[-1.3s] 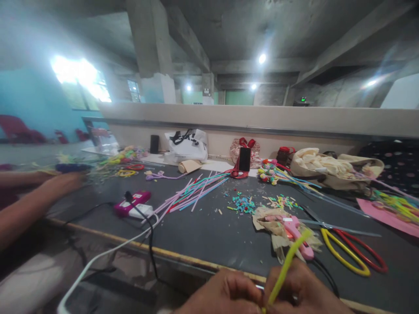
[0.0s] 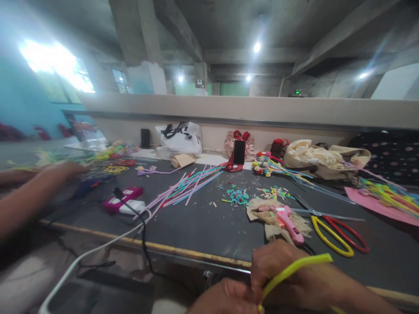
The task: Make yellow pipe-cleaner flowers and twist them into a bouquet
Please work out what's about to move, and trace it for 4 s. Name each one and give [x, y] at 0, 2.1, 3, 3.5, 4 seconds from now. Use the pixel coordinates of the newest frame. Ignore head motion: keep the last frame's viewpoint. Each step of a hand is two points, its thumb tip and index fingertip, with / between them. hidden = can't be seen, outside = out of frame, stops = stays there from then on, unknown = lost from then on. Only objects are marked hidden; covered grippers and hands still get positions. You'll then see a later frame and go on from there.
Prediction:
yellow pipe-cleaner bunch: [264, 297] [243, 261] [244, 254] [245, 258] [243, 252]
left hand: outside [244, 267]/[239, 287] [244, 268]/[240, 277] [244, 266]/[242, 287] [245, 265]/[238, 268]
right hand: [259, 306]/[254, 305] [248, 264]/[243, 263] [243, 262]/[242, 267] [243, 262]/[244, 272] [241, 253]/[243, 263]

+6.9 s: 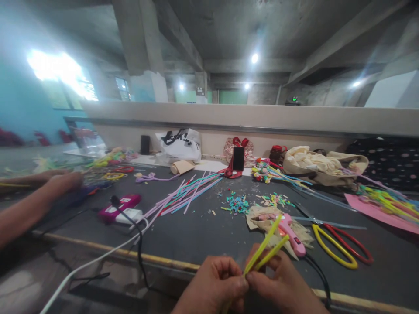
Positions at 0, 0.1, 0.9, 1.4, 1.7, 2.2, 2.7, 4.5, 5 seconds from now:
yellow pipe-cleaner bunch: [247, 273] [248, 274] [242, 275] [241, 276] [243, 277] [244, 273] [243, 267] [258, 289] [268, 293]
left hand: [250, 284]/[241, 288] [249, 285]/[243, 295] [242, 283]/[242, 296] [244, 296]/[236, 301] [240, 294]/[240, 312] [239, 293]/[240, 312] [241, 275]/[237, 286] unknown
right hand: [251, 277]/[249, 279] [251, 279]/[251, 282] [243, 279]/[240, 287] [242, 270]/[242, 276] [242, 272]/[244, 278] [242, 280]/[244, 286] [243, 277]/[245, 280] [256, 307]/[255, 301] outside/[259, 310]

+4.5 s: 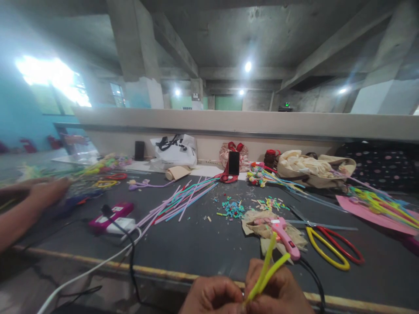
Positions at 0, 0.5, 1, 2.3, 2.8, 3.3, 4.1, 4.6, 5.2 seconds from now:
yellow pipe-cleaner bunch: [252, 296] [262, 299] [247, 283] [248, 284] [256, 299] [249, 286] stops
right hand: outside/[249, 308] outside [249, 291]/[246, 292] [247, 293]/[244, 295] outside/[249, 304] [243, 301]/[247, 302] [245, 304]/[246, 301] [252, 301]/[247, 292] [246, 299]/[251, 294]

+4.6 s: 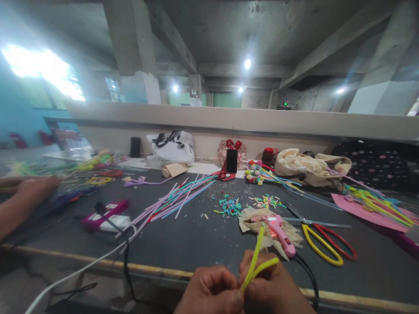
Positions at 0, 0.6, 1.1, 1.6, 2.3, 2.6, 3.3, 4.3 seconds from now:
yellow pipe-cleaner bunch: [245, 284] [245, 283] [249, 289] [250, 285] [262, 306] [249, 284] [252, 296] [250, 293]
left hand: [246, 301]/[236, 303] [248, 313]/[235, 301] [252, 312]/[241, 313] outside/[240, 302] outside [250, 313]/[244, 297] outside [245, 310]/[243, 309]
right hand: [248, 299]/[243, 289] [241, 296]/[247, 292] [248, 306]/[245, 293] [245, 293]/[246, 295] outside/[254, 310] [248, 292]/[252, 292] [249, 310]/[248, 295] [245, 301]/[245, 294]

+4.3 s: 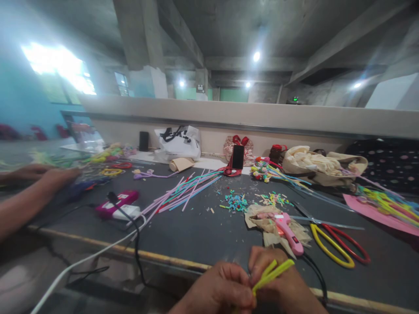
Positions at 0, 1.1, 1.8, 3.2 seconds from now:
left hand: [252, 303]/[249, 302] [256, 306]/[252, 302] [254, 299]/[252, 292] [258, 294]/[252, 293]
right hand: [253, 295]/[252, 288] [258, 299]/[256, 290] [257, 286]/[260, 291] [260, 292]/[255, 282]

